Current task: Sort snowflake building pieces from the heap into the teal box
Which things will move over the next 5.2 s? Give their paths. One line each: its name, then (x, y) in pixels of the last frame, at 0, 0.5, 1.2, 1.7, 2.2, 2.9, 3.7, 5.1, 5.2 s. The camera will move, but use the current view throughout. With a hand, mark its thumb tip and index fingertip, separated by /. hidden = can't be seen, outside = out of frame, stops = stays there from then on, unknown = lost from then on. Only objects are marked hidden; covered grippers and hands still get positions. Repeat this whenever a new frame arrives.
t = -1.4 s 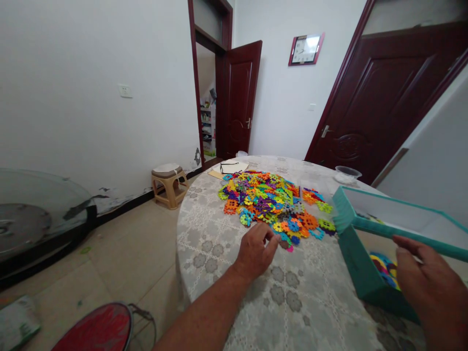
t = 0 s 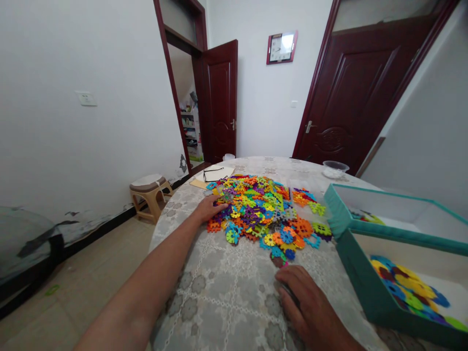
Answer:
heap of colorful building pieces: (257, 208) (264, 223) (289, 237) (285, 240) (277, 238) stops
light blue square lattice piece: hidden hidden hidden (293, 275) (296, 280) (293, 278) (306, 277) (303, 272) (309, 269)
left hand: (226, 204)/(222, 199) (249, 229)/(244, 218) (287, 278)/(288, 253) (255, 255)/(260, 247) (255, 253)/(259, 245) (278, 282)/(273, 273) (246, 286)/(257, 263) (281, 276)/(288, 271) (277, 273)/(285, 270)
right hand: (283, 291)/(275, 280) (281, 289)/(276, 267) (302, 274)/(297, 260) (308, 271)/(299, 258) (306, 279)/(297, 260) (301, 283)/(302, 276) (309, 279)/(308, 277) (312, 280)/(299, 254) (316, 271)/(306, 248)

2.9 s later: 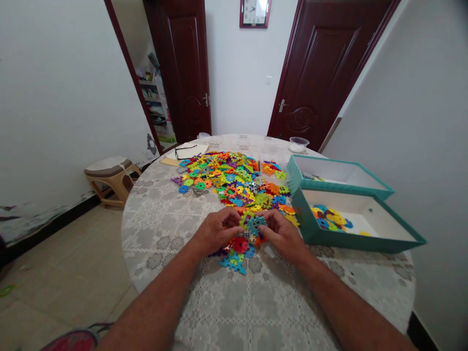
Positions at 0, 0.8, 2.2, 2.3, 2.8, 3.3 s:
light blue square lattice piece: (254, 225) (264, 223) (261, 220) (266, 218) (279, 222) (281, 233)
left hand: (243, 230)/(239, 225) (218, 239)/(227, 221) (245, 225)/(251, 221) (242, 224)/(248, 221) (243, 247)/(251, 231) (239, 245)/(250, 228)
right hand: (259, 227)/(261, 223) (266, 224)/(266, 223) (267, 223)/(259, 208) (271, 218)/(266, 204) (284, 226)/(275, 214) (286, 234)/(278, 221)

